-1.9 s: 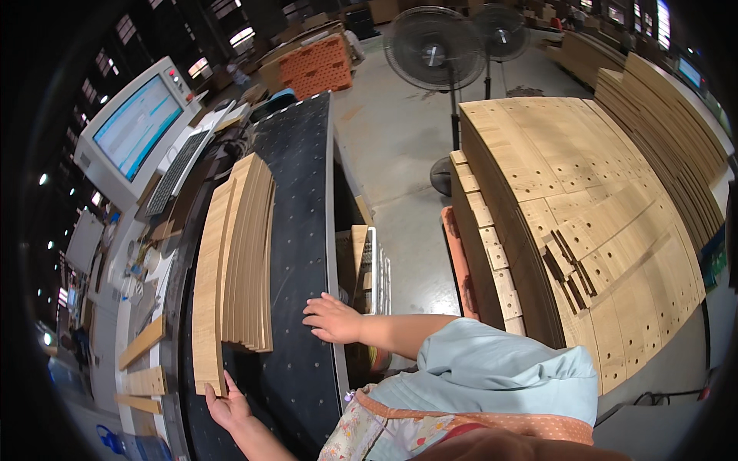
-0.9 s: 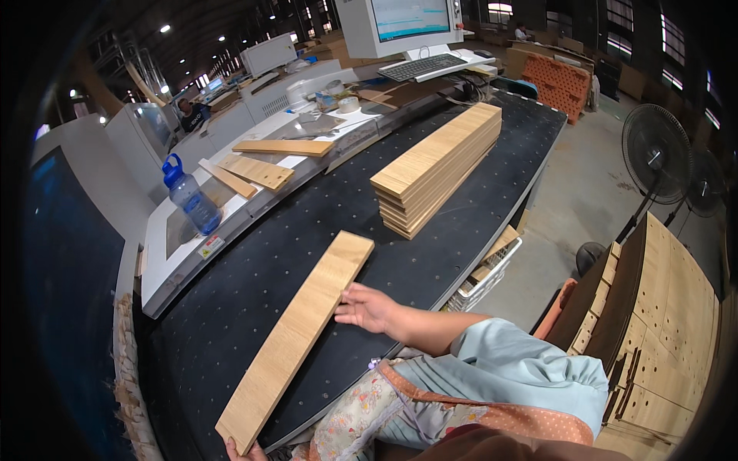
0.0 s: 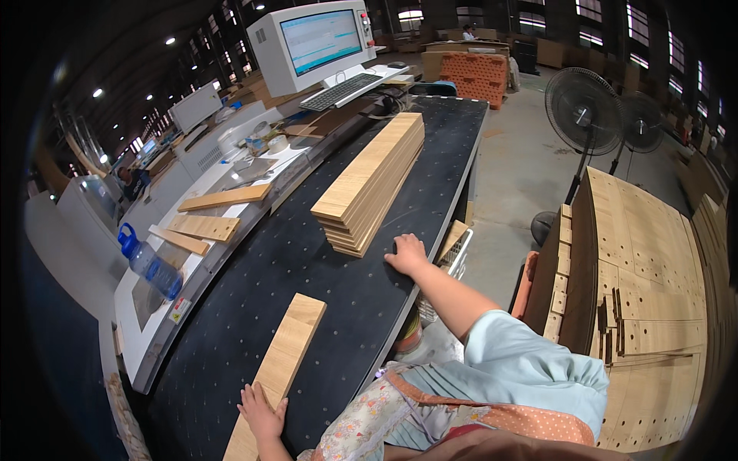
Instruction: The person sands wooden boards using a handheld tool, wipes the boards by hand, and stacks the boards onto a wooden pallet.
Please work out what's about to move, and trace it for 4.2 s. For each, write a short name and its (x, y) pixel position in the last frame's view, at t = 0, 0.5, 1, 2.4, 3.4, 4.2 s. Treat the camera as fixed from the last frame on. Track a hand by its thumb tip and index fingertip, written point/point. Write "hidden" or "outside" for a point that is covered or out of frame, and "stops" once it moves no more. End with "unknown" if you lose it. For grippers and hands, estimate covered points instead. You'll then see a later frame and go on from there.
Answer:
right hand: (385, 258)/(393, 241) (398, 247)/(418, 229) (394, 247)/(412, 236) (392, 248)/(409, 235) unknown

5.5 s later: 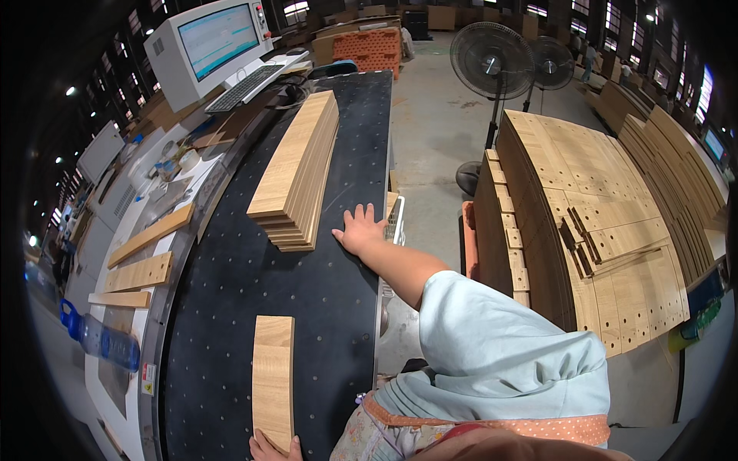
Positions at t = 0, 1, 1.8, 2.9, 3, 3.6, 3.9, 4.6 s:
plain wooden board: (272, 398) (273, 427) (193, 426) (183, 410) (181, 409) (174, 420) (168, 439) (166, 444)
wooden board with drilled holes: hidden (166, 360) (174, 370) (259, 399) stops
left hand: (298, 439)/(254, 431) (303, 437)/(261, 431) (236, 452)/(196, 452) (201, 406)/(185, 398) (197, 406)/(185, 399) (186, 404)/(188, 402) (176, 432)/(177, 431) (164, 416)/(161, 424)

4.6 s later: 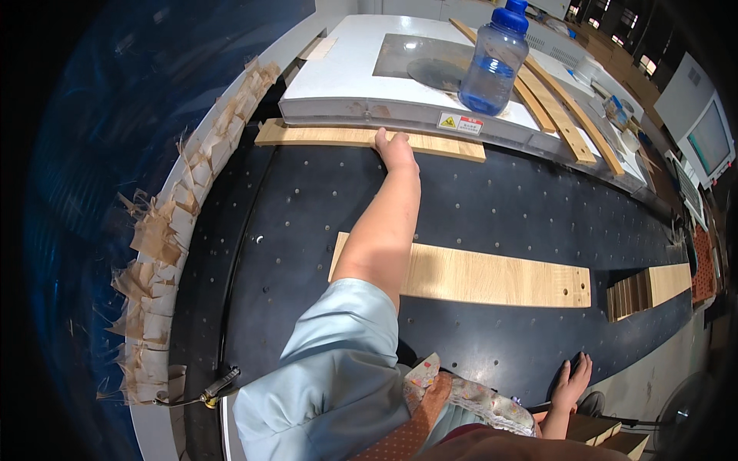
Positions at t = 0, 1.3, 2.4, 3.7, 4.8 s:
plain wooden board: (371, 138) (342, 175) stops
wooden board with drilled holes: (467, 277) (488, 270) (462, 323) (442, 177) (480, 177)
yellow air blow gun with metal nozzle: (210, 399) (210, 399) (210, 399) (210, 399) (268, 382)
left hand: (402, 135)/(380, 126) (464, 276)/(466, 238) (389, 378)/(371, 363) (379, 383)/(378, 379) (272, 383)/(261, 379)
right hand: (568, 365)/(582, 355) (555, 363)/(573, 352) (486, 353)/(470, 298) (469, 182)/(465, 179) (493, 196)/(500, 180)

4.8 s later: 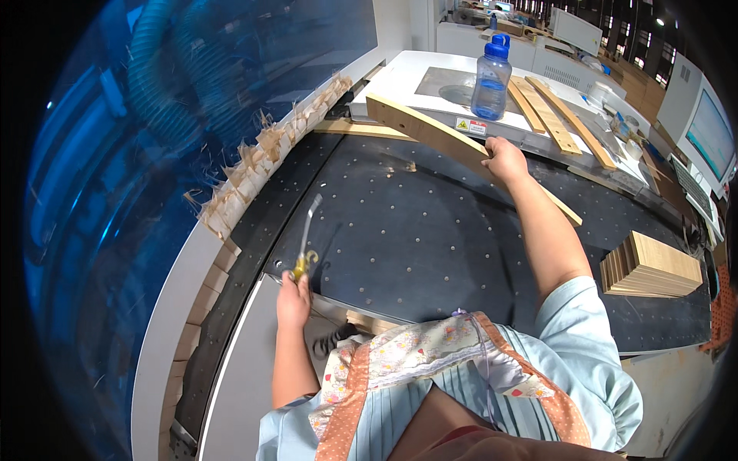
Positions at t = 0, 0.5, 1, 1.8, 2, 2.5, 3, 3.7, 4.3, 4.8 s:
wooden board with drilled holes: (475, 153) (453, 185) (439, 179) (434, 177) (435, 176) (434, 176) (434, 175) (434, 176) (393, 115) (504, 150)
yellow air blow gun with metal nozzle: (301, 264) (371, 294) (377, 244) (335, 212) (333, 207) (333, 226) (335, 226) (335, 227) (393, 243) (384, 250)
left hand: (301, 276)/(293, 276) (365, 306)/(348, 301) (369, 261)/(353, 260) (335, 224)/(319, 227) (332, 221)/(317, 223) (333, 237)/(317, 240) (333, 239)/(317, 242) (334, 240)/(320, 243) (392, 257)/(376, 252) (382, 262)/(369, 260)
right hand: (483, 164)/(488, 153) (454, 183)/(452, 173) (441, 183)/(439, 165) (437, 186)/(439, 164) (437, 187)/(440, 164) (437, 186)/(439, 164) (436, 185)/(439, 164) (439, 185)/(440, 163) (429, 144)/(432, 132) (497, 154)/(507, 143)

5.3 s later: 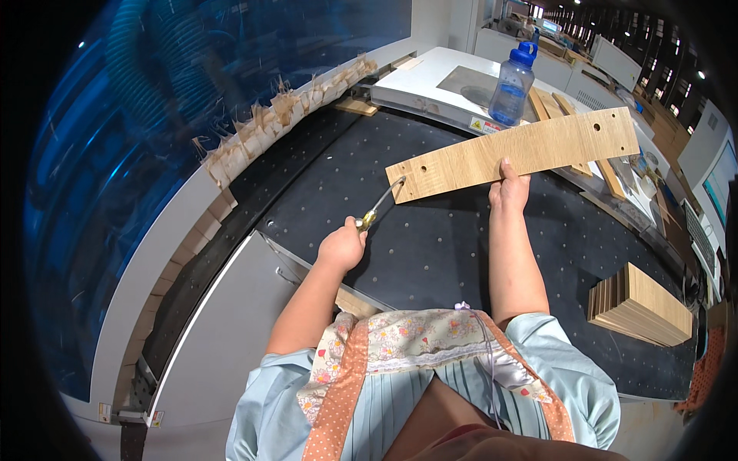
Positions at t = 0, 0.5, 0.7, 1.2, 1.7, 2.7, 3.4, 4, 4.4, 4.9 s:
wooden board with drilled holes: (512, 152) (513, 155) (514, 154) (512, 152) (512, 151) (513, 152) (511, 151) (514, 146) (514, 145) (506, 93)
yellow air blow gun with metal nozzle: (367, 220) (366, 230) (367, 226) (362, 224) (365, 228) (370, 233) (358, 231) (355, 219) (359, 214) (269, 218)
left hand: (361, 233)/(349, 229) (360, 241)/(348, 236) (360, 239)/(349, 235) (356, 237)/(343, 231) (360, 242)/(346, 234) (363, 246)/(350, 238) (351, 244)/(339, 239) (350, 234)/(336, 224) (353, 229)/(340, 221) (274, 225)/(264, 219)
right hand: (503, 158)/(517, 149) (504, 159)/(518, 151) (505, 160)/(518, 152) (503, 159)/(517, 149) (503, 159)/(518, 149) (502, 160)/(518, 149) (503, 158)/(517, 147) (503, 155)/(516, 144) (505, 155)/(517, 144) (499, 104)/(507, 94)

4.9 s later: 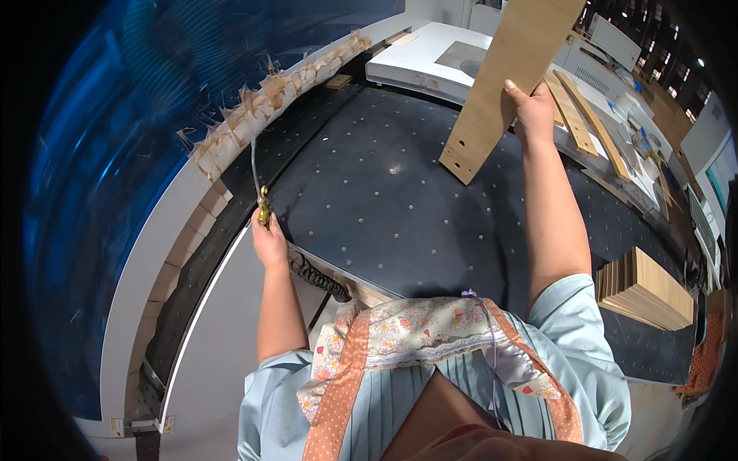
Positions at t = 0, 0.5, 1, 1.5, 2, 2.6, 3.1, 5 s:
wooden board with drilled holes: (513, 69) (516, 69) (527, 80) (545, 91) (502, 85) hidden outside outside
yellow air blow gun with metal nozzle: (264, 207) (251, 207) (255, 214) (246, 221) (246, 221) hidden hidden hidden
left hand: (270, 215)/(260, 209) (259, 211)/(249, 207) (261, 221)/(252, 215) (300, 251)/(282, 235) (357, 215)/(355, 188) (496, 313)/(529, 307) (500, 337)/(534, 333) (386, 282)/(401, 259)
right hand: (506, 81)/(513, 70) (511, 85)/(516, 76) (522, 89)/(528, 80) (527, 121)/(533, 113) (487, 141)/(496, 131) (569, 448)/(577, 452) outside (597, 324)/(619, 320)

